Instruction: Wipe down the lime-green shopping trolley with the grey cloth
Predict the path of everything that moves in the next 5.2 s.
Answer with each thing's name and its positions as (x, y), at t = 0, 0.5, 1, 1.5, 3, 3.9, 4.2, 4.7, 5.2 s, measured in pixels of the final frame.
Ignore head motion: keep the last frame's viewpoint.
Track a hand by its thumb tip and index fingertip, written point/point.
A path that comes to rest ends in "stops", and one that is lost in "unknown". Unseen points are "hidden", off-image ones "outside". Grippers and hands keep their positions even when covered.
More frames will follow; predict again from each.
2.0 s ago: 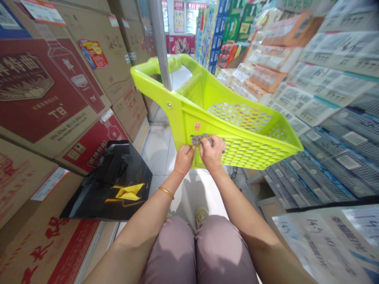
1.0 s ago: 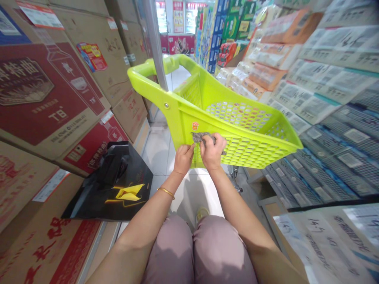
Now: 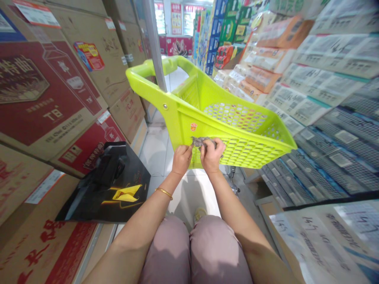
lime-green shopping trolley: (213, 122) (213, 122) (213, 123) (212, 123) (213, 122) (214, 122) (213, 122) (203, 123) (202, 122)
grey cloth: (203, 143) (198, 152) (204, 145) (200, 150) (200, 154) (211, 144) (212, 144) (203, 136) (198, 149)
left hand: (192, 150)/(194, 147) (192, 151)/(194, 147) (192, 151)/(194, 148) (193, 152)/(193, 149) (192, 152)/(194, 147) (201, 152)/(203, 144) (201, 148)/(203, 144) (194, 146)/(192, 145) (192, 146)/(193, 146)
right hand: (203, 145)/(202, 141) (196, 157)/(194, 155) (204, 148)/(202, 144) (196, 154)/(195, 151) (199, 156)/(197, 152) (212, 147)/(213, 143) (213, 147)/(214, 144) (203, 143)/(201, 137) (196, 154)/(193, 150)

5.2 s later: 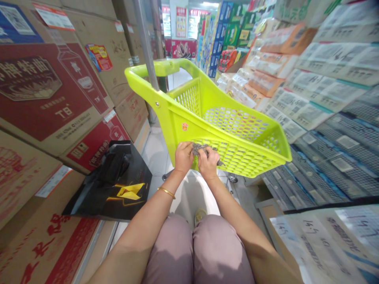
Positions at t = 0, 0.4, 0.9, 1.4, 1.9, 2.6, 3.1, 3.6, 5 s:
grey cloth: (201, 150) (199, 159) (207, 133) (203, 154) (205, 132) (200, 148) (198, 147) (201, 158) (203, 153)
right hand: (199, 155)/(196, 151) (198, 163)/(193, 160) (206, 136)/(203, 131) (201, 158)/(198, 154) (205, 136)/(201, 130) (198, 153)/(196, 149) (199, 149)/(196, 146) (196, 165)/(193, 162) (201, 156)/(197, 152)

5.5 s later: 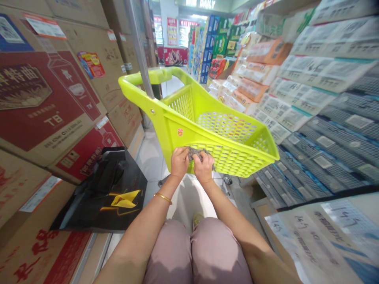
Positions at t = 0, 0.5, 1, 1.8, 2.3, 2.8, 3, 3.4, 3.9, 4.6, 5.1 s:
grey cloth: (197, 154) (198, 158) (212, 152) (216, 148) (212, 146) (216, 152) (216, 150) (233, 138) (204, 151) (212, 144) (207, 159)
left hand: (188, 152)/(192, 151) (189, 150)/(189, 148) (202, 156)/(205, 151) (205, 149)/(205, 150) (205, 149)/(205, 151) (204, 150)/(205, 150) (205, 151)/(205, 150) (204, 151)/(205, 150) (203, 152)/(201, 160) (203, 152)/(205, 154) (204, 152)/(204, 151)
right hand: (195, 159)/(191, 155) (199, 162)/(196, 159) (212, 157)/(211, 153) (217, 154)/(212, 147) (207, 159)/(209, 144) (214, 160)/(218, 148) (211, 158)/(215, 146) (223, 144)/(236, 137) (197, 163)/(202, 151) (205, 154)/(209, 146) (205, 166)/(203, 164)

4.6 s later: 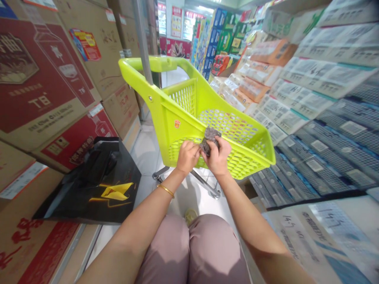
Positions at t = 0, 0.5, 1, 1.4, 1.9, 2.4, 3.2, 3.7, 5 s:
grey cloth: (210, 140) (203, 156) (214, 147) (204, 151) (201, 159) (209, 145) (198, 165) (211, 139) (208, 141)
right hand: (202, 150)/(206, 142) (201, 163)/(199, 160) (208, 149)/(210, 140) (199, 156)/(199, 150) (199, 163)/(195, 159) (203, 151)/(206, 143) (197, 168)/(194, 165) (207, 143)/(210, 134) (205, 144)/(206, 136)

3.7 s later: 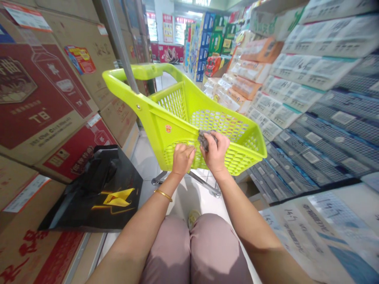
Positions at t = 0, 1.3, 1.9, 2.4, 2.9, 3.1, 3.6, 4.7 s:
lime-green shopping trolley: (188, 125) (186, 124) (186, 124) (187, 123) (188, 123) (185, 122) (182, 123) (176, 121)
grey cloth: (205, 140) (203, 142) (196, 166) (215, 156) (213, 158) (214, 159) (209, 145) (206, 139)
left hand: (196, 149)/(196, 151) (194, 149)/(195, 149) (193, 149)/(194, 148) (204, 155)/(207, 150) (205, 152)/(209, 149) (203, 151)/(206, 149) (200, 150)/(201, 152) (191, 148)/(192, 146)
right hand: (202, 144)/(204, 135) (200, 145)/(201, 138) (195, 170)/(192, 165) (211, 158)/(216, 150) (211, 162)/(215, 155) (211, 162)/(215, 155) (204, 149)/(207, 141) (203, 144)/(204, 137)

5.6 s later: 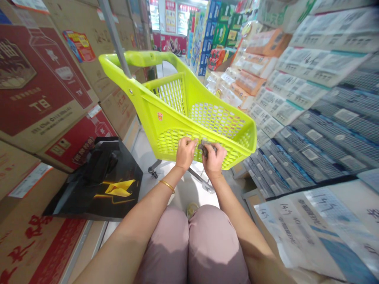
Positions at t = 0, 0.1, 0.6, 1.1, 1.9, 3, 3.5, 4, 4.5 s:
lime-green shopping trolley: (179, 114) (179, 113) (181, 113) (182, 114) (184, 113) (183, 112) (187, 111) stops
grey cloth: (207, 148) (210, 141) (200, 153) (209, 145) (200, 156) (210, 156) (222, 154) (225, 143) (228, 144)
left hand: (195, 144)/(198, 142) (195, 144)/(197, 142) (196, 143)/(198, 140) (197, 143)/(199, 141) (197, 143)/(199, 139) (197, 147)/(197, 139) (214, 150)/(217, 142) (215, 146)/(216, 146) (219, 146)/(220, 145)
right hand: (204, 151)/(204, 145) (208, 144)/(210, 137) (198, 158)/(195, 154) (206, 149)/(205, 143) (199, 161)/(196, 157) (209, 160)/(210, 153) (219, 158)/(223, 151) (222, 147)/(223, 141) (225, 148)/(227, 142)

